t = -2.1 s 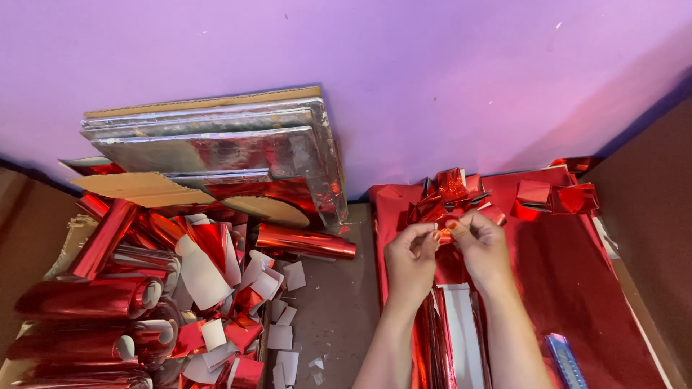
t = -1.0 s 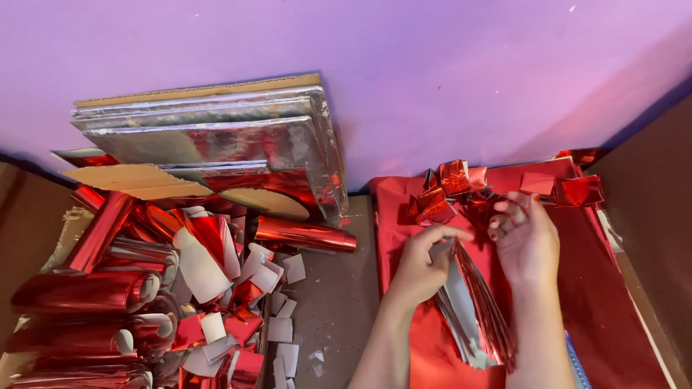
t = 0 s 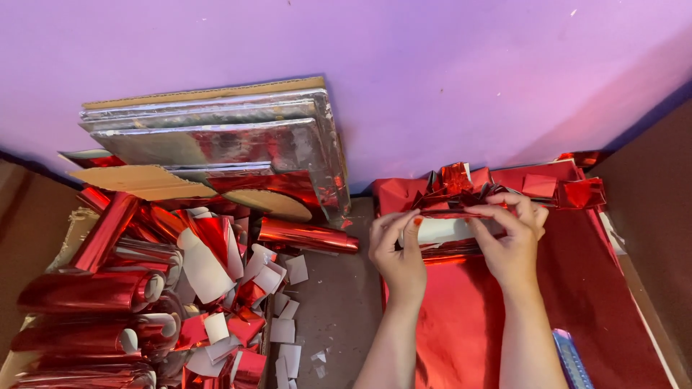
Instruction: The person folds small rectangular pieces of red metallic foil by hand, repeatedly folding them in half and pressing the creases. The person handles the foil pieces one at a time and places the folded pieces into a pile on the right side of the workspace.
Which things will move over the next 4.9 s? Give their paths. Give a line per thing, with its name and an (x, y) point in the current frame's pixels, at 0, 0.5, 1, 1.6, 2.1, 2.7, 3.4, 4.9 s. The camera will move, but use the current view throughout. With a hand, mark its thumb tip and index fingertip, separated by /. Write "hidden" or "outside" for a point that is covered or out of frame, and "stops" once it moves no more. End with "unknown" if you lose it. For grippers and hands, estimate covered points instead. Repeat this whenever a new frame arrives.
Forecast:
red foil piece with white back: (451, 223) (455, 222) (461, 217) (436, 213) (451, 240) (436, 213) (461, 216) (440, 212)
left hand: (418, 215)/(418, 211) (419, 214)/(414, 217) (424, 220)/(423, 214) (421, 221)/(429, 208) (406, 224)/(435, 208) (421, 222)/(430, 224) (443, 225)/(437, 211) (420, 218)/(411, 206)
right hand: (473, 218)/(470, 208) (486, 206)/(484, 196) (517, 206)/(518, 190) (449, 229)/(459, 216) (481, 226)/(471, 229) (471, 226)/(469, 221) (463, 225)/(470, 217) (440, 223)/(450, 240)

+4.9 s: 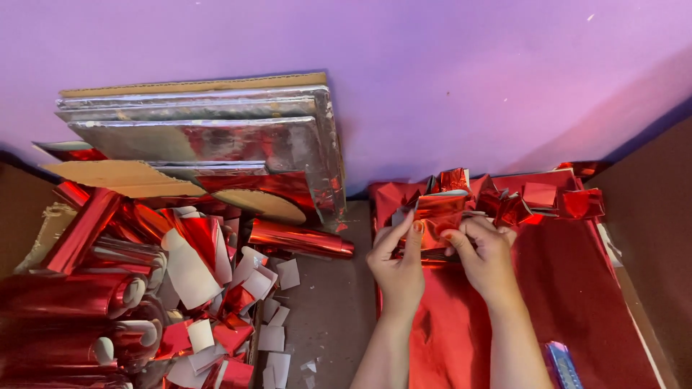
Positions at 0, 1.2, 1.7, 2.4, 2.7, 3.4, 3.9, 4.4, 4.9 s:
red foil piece with white back: (440, 218) (451, 236) (449, 217) (451, 215) (458, 218) (465, 218) (469, 229) (459, 232) (456, 231)
left hand: (420, 225)/(411, 212) (428, 230)/(428, 221) (438, 235)/(436, 219) (437, 232)/(439, 209) (453, 236)/(442, 219) (451, 238)/(450, 225) (458, 245)/(456, 229) (449, 242)/(447, 228) (443, 237)/(435, 215)
right hand: (439, 229)/(449, 247) (476, 243)/(473, 232) (470, 234)/(464, 228) (460, 231)/(460, 222) (465, 221)/(465, 221) (480, 215)/(475, 235) (493, 212)/(479, 228) (470, 232)/(471, 225) (468, 231)/(462, 229)

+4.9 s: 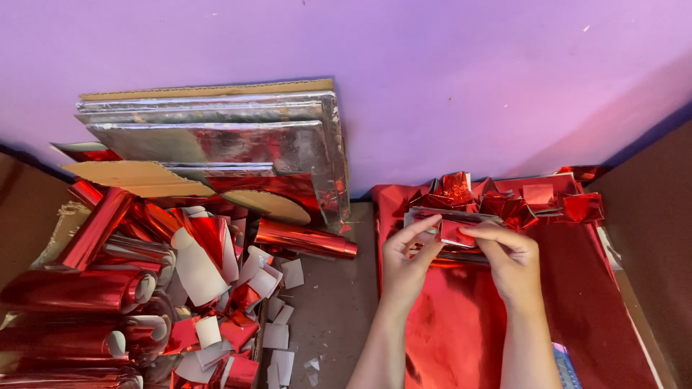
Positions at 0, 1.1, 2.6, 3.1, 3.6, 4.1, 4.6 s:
stack of red foil strips with white backs: (456, 253) (456, 253) (456, 253) (456, 253) (477, 245) (462, 261) (462, 261)
red foil piece with white back: (457, 233) (451, 230) (453, 227) (467, 241) (528, 202) (553, 198) (553, 198)
left hand: (444, 239)/(437, 217) (448, 234)/(442, 219) (455, 237)/(452, 227) (466, 252)/(461, 234) (462, 247)/(464, 231) (445, 237)/(446, 224) (417, 229)/(400, 204)
right hand: (469, 233)/(463, 232) (463, 242)/(462, 225) (459, 220)/(457, 247) (475, 220)/(467, 232) (536, 211)/(535, 209) (471, 234)/(491, 211) (490, 233)/(504, 232)

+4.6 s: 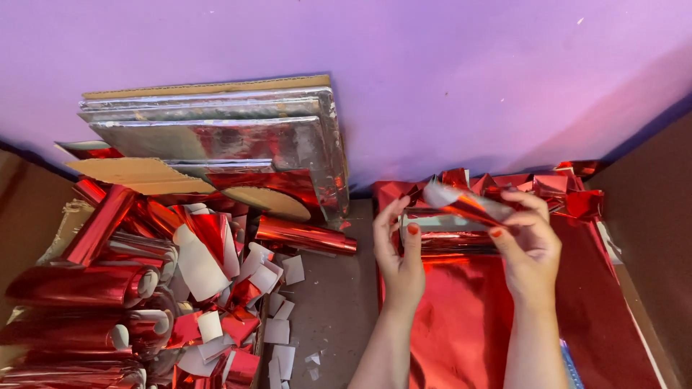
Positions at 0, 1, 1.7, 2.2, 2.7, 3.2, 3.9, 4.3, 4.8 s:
red foil piece with white back: (467, 203) (425, 221) (436, 208) (446, 230) (450, 222) (450, 226) (452, 227) (445, 226) (446, 224)
left hand: (415, 223)/(398, 199) (375, 230)/(398, 192) (409, 227)/(383, 195) (426, 227)/(410, 193) (444, 229)/(428, 211) (431, 223)/(427, 208) (431, 224)/(433, 211) (418, 228)/(417, 215) (419, 228)/(421, 214)
right hand: (489, 228)/(502, 226) (442, 237)/(445, 236) (435, 234)/(440, 230) (459, 232)/(468, 235) (461, 221)/(484, 191) (446, 231)/(454, 216) (461, 215)/(457, 218) (451, 231)/(453, 242) (472, 210)/(461, 235)

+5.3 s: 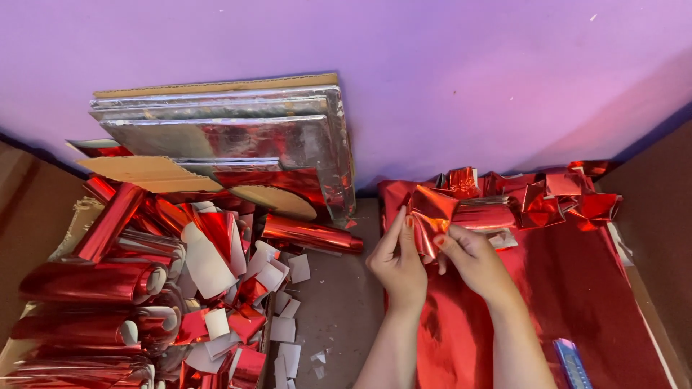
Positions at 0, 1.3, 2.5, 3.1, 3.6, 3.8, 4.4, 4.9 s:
red foil piece with white back: (430, 219) (439, 217) (469, 214) (472, 220) (473, 221) (473, 225) (471, 222) (450, 206)
left hand: (405, 225)/(401, 212) (435, 222)/(427, 201) (448, 228)/(444, 214) (452, 228)/(451, 213) (459, 233)/(453, 217) (465, 237)/(453, 224) (458, 231)/(454, 222) (433, 223)/(428, 212)
right hand: (437, 236)/(436, 257) (452, 232)/(446, 228) (461, 227)/(467, 227) (481, 213)/(478, 227) (476, 216)/(474, 227) (475, 221)/(473, 229) (491, 213)/(477, 224) (447, 229)/(448, 243)

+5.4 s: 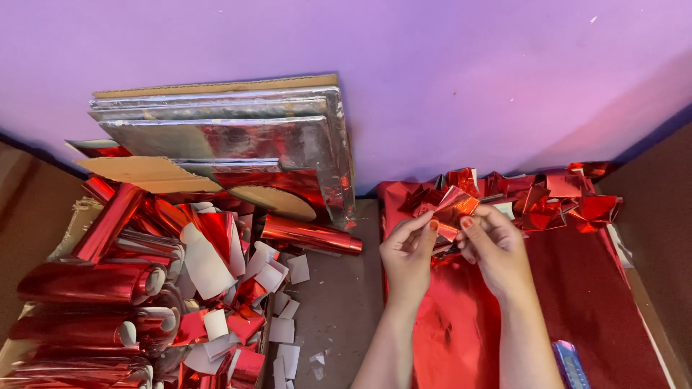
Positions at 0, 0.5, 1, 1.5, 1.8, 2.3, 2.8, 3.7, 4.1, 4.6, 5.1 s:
red foil piece with white back: (453, 212) (457, 228) (447, 229) (445, 227) (452, 226) (455, 230) (466, 215) (460, 218) (456, 225) (460, 223) (457, 231)
left hand: (436, 222)/(430, 212) (444, 243)/(443, 218) (427, 223)/(437, 205) (440, 224)/(435, 201) (448, 226)/(444, 205) (447, 226)/(449, 212) (467, 240)/(454, 216) (458, 230)/(454, 230) (445, 229)/(444, 232) (446, 227)/(447, 211) (448, 228)/(447, 214)
right hand: (467, 223)/(464, 215) (472, 229)/(470, 220) (465, 234)/(459, 226) (462, 235)/(457, 214) (459, 240)/(454, 231) (458, 234)/(454, 231) (477, 222)/(464, 216) (466, 227)/(469, 222) (460, 226)/(461, 224) (461, 230)/(462, 211) (464, 226)/(463, 231)

